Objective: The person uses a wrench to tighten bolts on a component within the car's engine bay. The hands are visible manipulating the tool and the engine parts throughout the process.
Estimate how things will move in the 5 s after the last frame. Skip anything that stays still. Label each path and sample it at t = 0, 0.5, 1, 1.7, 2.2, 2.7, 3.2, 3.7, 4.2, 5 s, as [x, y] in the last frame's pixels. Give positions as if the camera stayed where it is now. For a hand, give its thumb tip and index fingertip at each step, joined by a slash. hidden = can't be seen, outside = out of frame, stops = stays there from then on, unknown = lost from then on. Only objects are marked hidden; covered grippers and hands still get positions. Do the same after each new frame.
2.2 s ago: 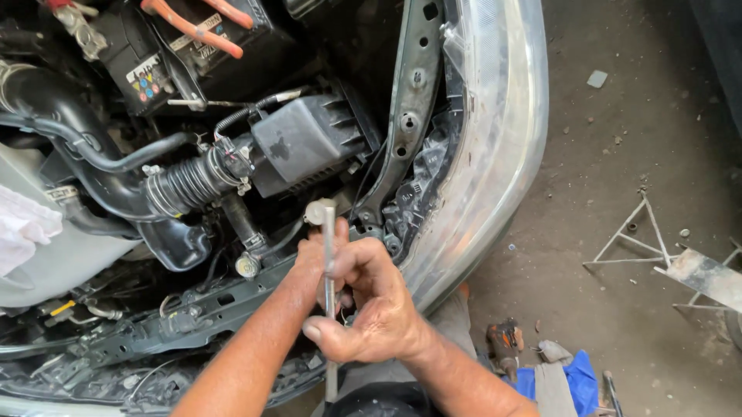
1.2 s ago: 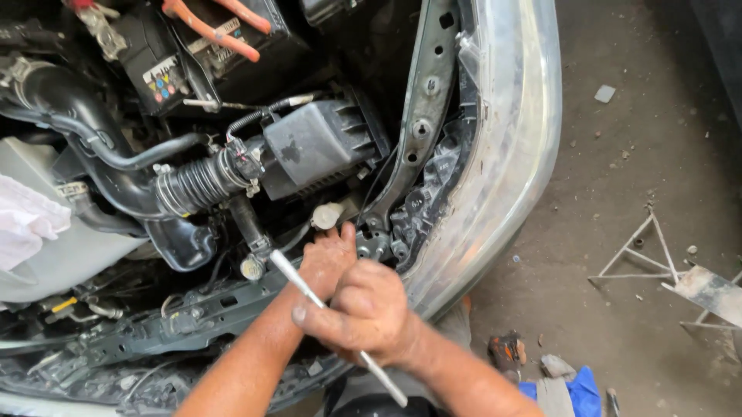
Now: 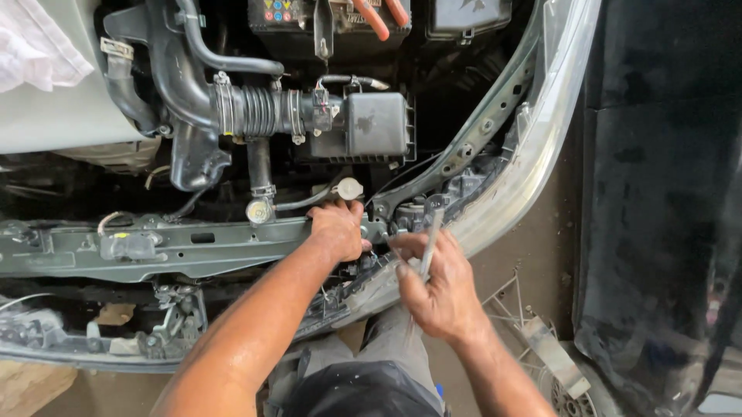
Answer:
metal T-handle socket wrench: [422, 266] [404, 285] [401, 292] [454, 268] [431, 267] [440, 255] [404, 278] [421, 274] [423, 257] [428, 277]
left hand: [370, 245]/[351, 200] [368, 246]/[348, 199] [361, 238]/[349, 203] [390, 242]/[369, 197] [393, 242]/[372, 200] [398, 241]/[375, 199] [401, 241]/[375, 198] [398, 241]/[373, 198] [396, 242]/[371, 200] [403, 238]/[378, 196]
right hand: [390, 273]/[397, 265] [388, 283]/[369, 261] [367, 296]/[369, 273] [453, 278]/[471, 276] [426, 281]/[422, 263] [439, 269]/[424, 263] [394, 285]/[389, 276] [410, 287]/[399, 264] [415, 262]/[410, 247] [430, 290]/[453, 284]

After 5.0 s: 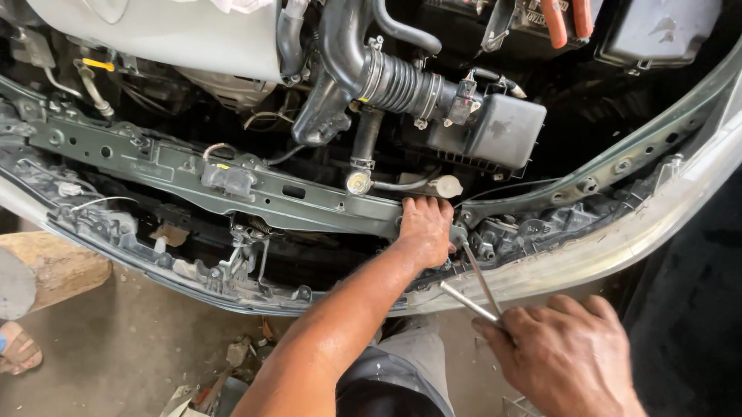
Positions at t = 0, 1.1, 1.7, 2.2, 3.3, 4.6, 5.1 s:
metal T-handle socket wrench: [492, 301] [530, 295] [485, 309] [528, 304] [490, 298] hidden hidden
right hand: [491, 315]/[517, 316] [541, 323]/[517, 289] [457, 320]/[473, 292] [517, 303]/[538, 281] [508, 347]/[506, 312] unknown

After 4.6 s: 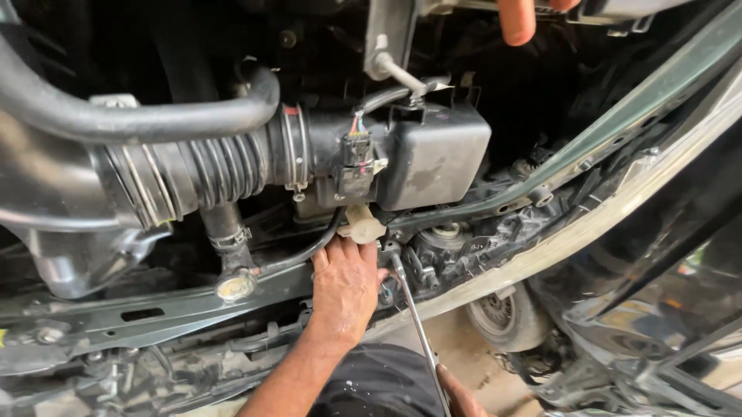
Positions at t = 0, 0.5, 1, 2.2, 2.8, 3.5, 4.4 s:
metal T-handle socket wrench: hidden hidden [395, 336] [438, 364] [448, 384] outside outside
left hand: [385, 275]/[362, 231] [390, 288]/[370, 229] [406, 339]/[404, 284] [471, 325]/[428, 325] [469, 318]/[427, 323] [479, 334]/[438, 333] [481, 355]/[445, 348]

